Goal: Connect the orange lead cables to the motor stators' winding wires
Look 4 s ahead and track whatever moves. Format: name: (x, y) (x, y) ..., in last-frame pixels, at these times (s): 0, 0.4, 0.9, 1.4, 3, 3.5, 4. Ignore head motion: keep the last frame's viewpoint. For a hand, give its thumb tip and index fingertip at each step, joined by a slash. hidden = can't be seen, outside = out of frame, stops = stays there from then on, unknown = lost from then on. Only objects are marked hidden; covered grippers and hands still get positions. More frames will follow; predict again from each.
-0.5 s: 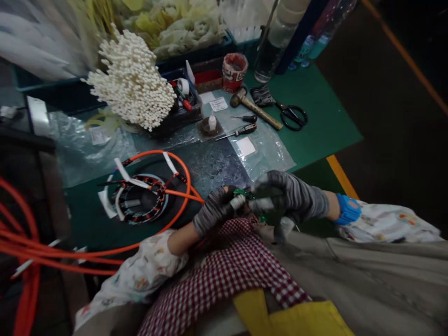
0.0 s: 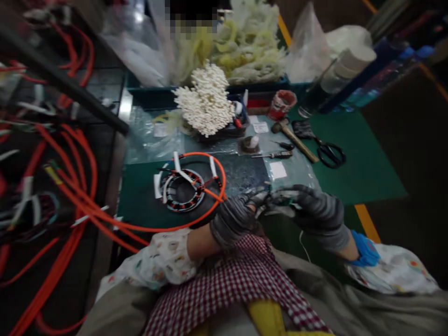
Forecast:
ring-shaped motor stator with orange leads: (183, 190) (183, 190) (183, 190) (188, 189) (192, 202) (194, 202) (196, 201)
green sensor board with orange cable: (277, 199) (316, 122) (199, 188) (203, 186) (184, 218) (190, 215) (195, 218)
left hand: (261, 207)/(270, 194) (169, 140)/(173, 138) (151, 132)/(150, 133) (186, 212)/(196, 201) (35, 279)/(17, 245) unknown
right hand: (270, 203)/(272, 195) (320, 109)/(273, 123) (194, 199)/(201, 194) (195, 206)/(192, 192) (193, 220)/(186, 221) (197, 222)/(186, 221) (209, 211)/(201, 186)

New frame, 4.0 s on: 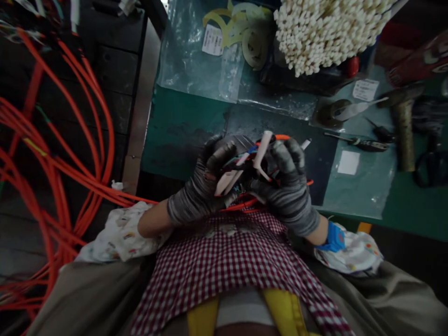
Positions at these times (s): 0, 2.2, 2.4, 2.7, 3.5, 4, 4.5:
ring-shaped motor stator with orange leads: (244, 168) (214, 138) (213, 135) (215, 140) (210, 135) (214, 136) (216, 139)
green sensor board with orange cable: (237, 187) (220, 161) (216, 154) (218, 159) (219, 153) (222, 153) (223, 154)
white cable tie: hidden hidden hidden hidden hidden (327, 79) (272, 119)
left hand: (239, 197)/(234, 147) (215, 150)/(209, 108) (203, 141)/(209, 132) (220, 167)/(220, 152) (218, 159)/(216, 159) (223, 161)/(218, 160) (220, 161)/(221, 159)
right hand: (249, 182)/(262, 154) (225, 152)/(225, 147) (221, 143)/(220, 139) (243, 175)/(237, 170) (310, 90)/(308, 83) (395, 78)/(365, 93) unknown

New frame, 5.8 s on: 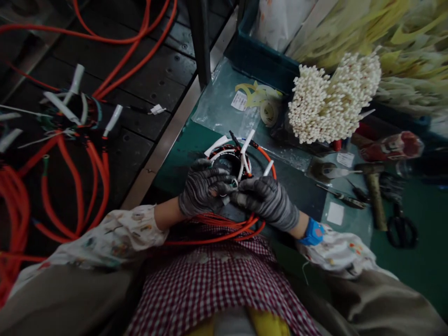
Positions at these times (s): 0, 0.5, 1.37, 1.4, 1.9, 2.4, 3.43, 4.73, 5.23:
ring-shaped motor stator with orange leads: (228, 169) (227, 169) (226, 168) (226, 169) (226, 160) (227, 161) (229, 161) (220, 161) (224, 156)
green sensor board with orange cable: hidden (233, 186) (235, 184) (235, 184) (239, 170) (242, 169) hidden (234, 170) (233, 168)
white cable tie: (240, 175) (242, 166) (252, 178) (252, 178) (254, 147) (260, 147) (262, 146) (244, 164) (250, 144)
white cable tie: hidden hidden hidden hidden hidden (246, 185) (233, 182) (223, 182) (220, 179)
left hand: (227, 193)/(231, 189) (222, 189)/(224, 187) (214, 182)/(216, 184) (215, 181)/(216, 183) (229, 179)/(222, 177) (222, 180)/(225, 178) (228, 185)/(228, 175) unknown
right hand: (236, 197)/(233, 193) (239, 151)/(231, 147) (307, 141)/(312, 133) (310, 141)/(316, 133) (287, 125)/(295, 128) (281, 181)/(285, 187) (233, 170)/(227, 171) (349, 180)/(353, 181) (325, 165)/(326, 166)

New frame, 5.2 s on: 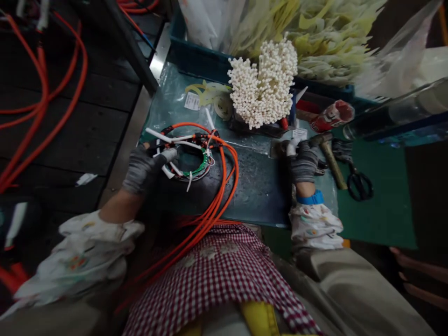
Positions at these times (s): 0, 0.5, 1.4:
ring-shaped motor stator with orange leads: (188, 160) (189, 155) (198, 186)
green sensor board with orange cable: (200, 169) (203, 162) (204, 191)
white cable tie: (209, 142) (215, 141) (248, 193)
white cable tie: (189, 182) (188, 176) (211, 220)
small white glue bottle: (290, 149) (249, 174) (214, 202)
left hand: (176, 153)/(170, 146) (183, 143)/(178, 137) (184, 193)/(178, 173)
right hand: (285, 146)/(287, 146) (244, 182)/(238, 179) (207, 207)/(200, 202)

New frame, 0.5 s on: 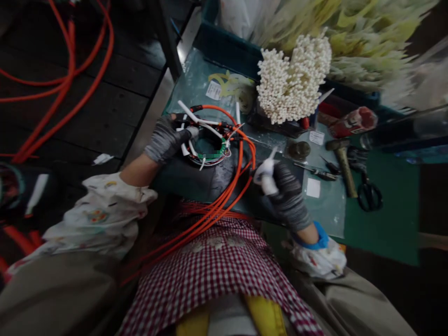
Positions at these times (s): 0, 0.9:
ring-shaped motor stator with orange leads: (206, 143) (212, 174)
green sensor board with orange cable: (219, 152) (217, 180)
white cable tie: (233, 133) (261, 187)
white cable tie: (202, 163) (221, 208)
small white glue bottle: (267, 168) (228, 191)
left hand: (204, 129)/(198, 124) (200, 178)/(196, 158)
right hand: (261, 175)/(254, 172) (221, 194)/(214, 189)

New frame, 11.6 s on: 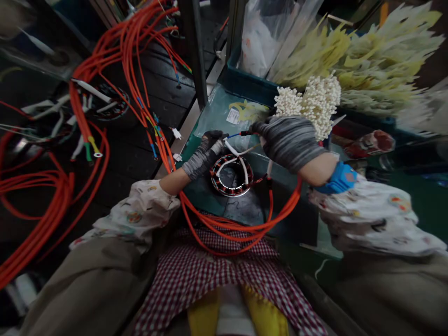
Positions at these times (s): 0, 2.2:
ring-shaped motor stator with orange leads: (232, 175) (266, 184)
left hand: (221, 141)/(223, 137) (312, 271)/(321, 262)
right hand: (262, 132)/(253, 130) (302, 273)/(294, 266)

